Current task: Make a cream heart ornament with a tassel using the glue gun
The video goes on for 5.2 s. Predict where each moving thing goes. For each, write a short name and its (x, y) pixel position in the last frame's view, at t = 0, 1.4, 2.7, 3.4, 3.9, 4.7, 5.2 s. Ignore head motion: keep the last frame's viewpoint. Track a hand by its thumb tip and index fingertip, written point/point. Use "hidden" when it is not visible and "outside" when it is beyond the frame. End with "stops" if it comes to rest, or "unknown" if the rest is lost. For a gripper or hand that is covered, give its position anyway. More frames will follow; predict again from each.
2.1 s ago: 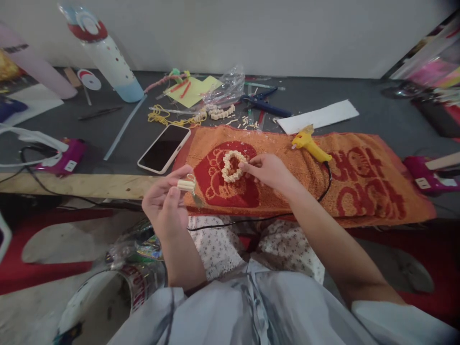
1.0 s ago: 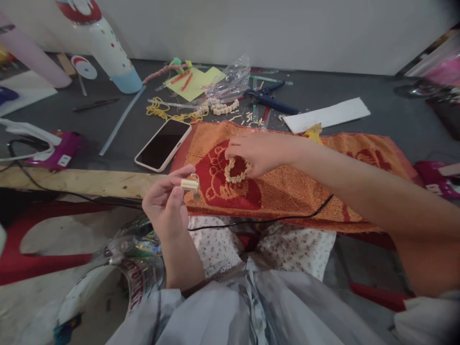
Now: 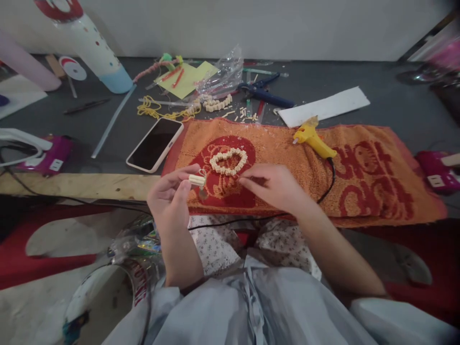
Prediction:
cream tassel: (199, 182) (237, 191) (238, 190) (238, 185) (240, 187) (217, 180) (239, 186)
left hand: (191, 178)/(190, 178) (232, 174)/(229, 175) (233, 177)/(231, 175) (234, 178)/(234, 174) (235, 180)/(235, 174) (205, 161)/(215, 178) (227, 165)/(243, 183)
right hand: (239, 179)/(237, 181) (238, 206)/(246, 216) (253, 165)/(253, 171) (238, 167)/(235, 171) (237, 168)/(235, 172) (233, 157)/(235, 164) (236, 157)/(235, 159)

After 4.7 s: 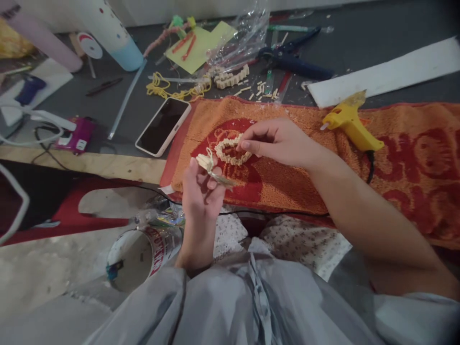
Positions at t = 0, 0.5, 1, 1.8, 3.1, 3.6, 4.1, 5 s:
cream tassel: (213, 172) (236, 181) (247, 178) (247, 171) (248, 167) (245, 168) (241, 167) (233, 180)
left hand: (197, 151)/(212, 168) (223, 156)/(243, 177) (230, 159)/(243, 167) (223, 157)/(236, 166) (247, 166)/(246, 170) (247, 170)/(238, 164) (242, 162)/(239, 170) (241, 182)/(239, 180)
right hand: (235, 146)/(239, 153) (236, 147)/(238, 148) (247, 154)/(242, 160) (246, 172)/(236, 158) (250, 180)/(242, 161) (251, 183)/(235, 162) (245, 177)/(233, 160) (243, 173)/(249, 176)

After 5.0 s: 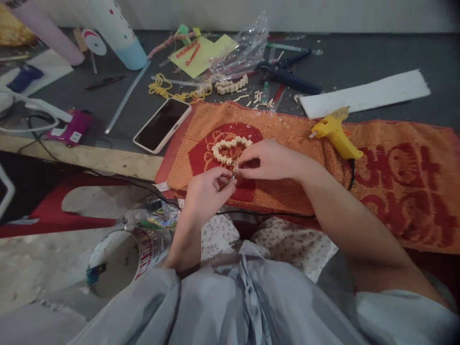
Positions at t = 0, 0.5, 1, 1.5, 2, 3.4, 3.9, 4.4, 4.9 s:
left hand: (235, 181)/(234, 180) (234, 180)/(232, 182) (235, 181)/(233, 183) (232, 176)/(228, 174) (229, 166)/(235, 158) (236, 179)/(235, 172) (234, 178)/(234, 174) (236, 176)/(232, 175) (236, 175)/(231, 176)

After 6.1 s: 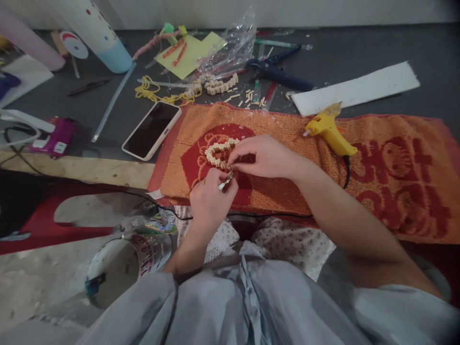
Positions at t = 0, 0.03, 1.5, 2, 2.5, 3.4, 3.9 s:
left hand: (229, 179)/(224, 178) (229, 180)/(224, 178) (230, 176)/(228, 177) (229, 176)/(230, 170) (228, 175)/(229, 170) (228, 177)/(226, 176) (230, 179)/(224, 172)

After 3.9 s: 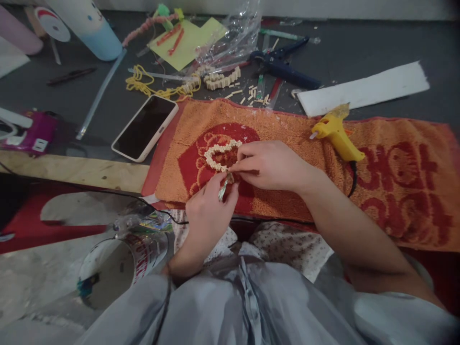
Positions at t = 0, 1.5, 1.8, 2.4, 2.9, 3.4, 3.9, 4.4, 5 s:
yellow glue gun: (333, 130) (333, 130) (333, 130) (330, 127) (381, 114) (448, 96) (324, 119) (286, 138) (277, 148)
right hand: (238, 171)/(233, 174) (238, 171)/(232, 174) (245, 160)/(240, 164) (324, 143)/(340, 128) (374, 118)/(367, 130) (447, 99)/(435, 100) (318, 137)/(317, 144) (285, 154)/(282, 162) (278, 162)/(276, 172)

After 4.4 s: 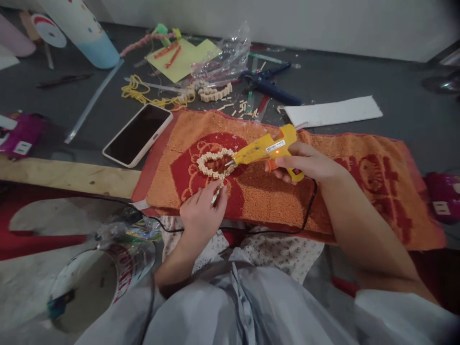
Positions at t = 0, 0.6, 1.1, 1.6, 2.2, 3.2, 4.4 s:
yellow glue gun: (272, 149) (262, 157) stops
right hand: (271, 163)/(270, 170) (265, 170)/(264, 179) (264, 172)/(265, 181) (265, 171)/(266, 180) (266, 171)/(265, 179) (266, 172)/(271, 181) (262, 174)/(268, 183)

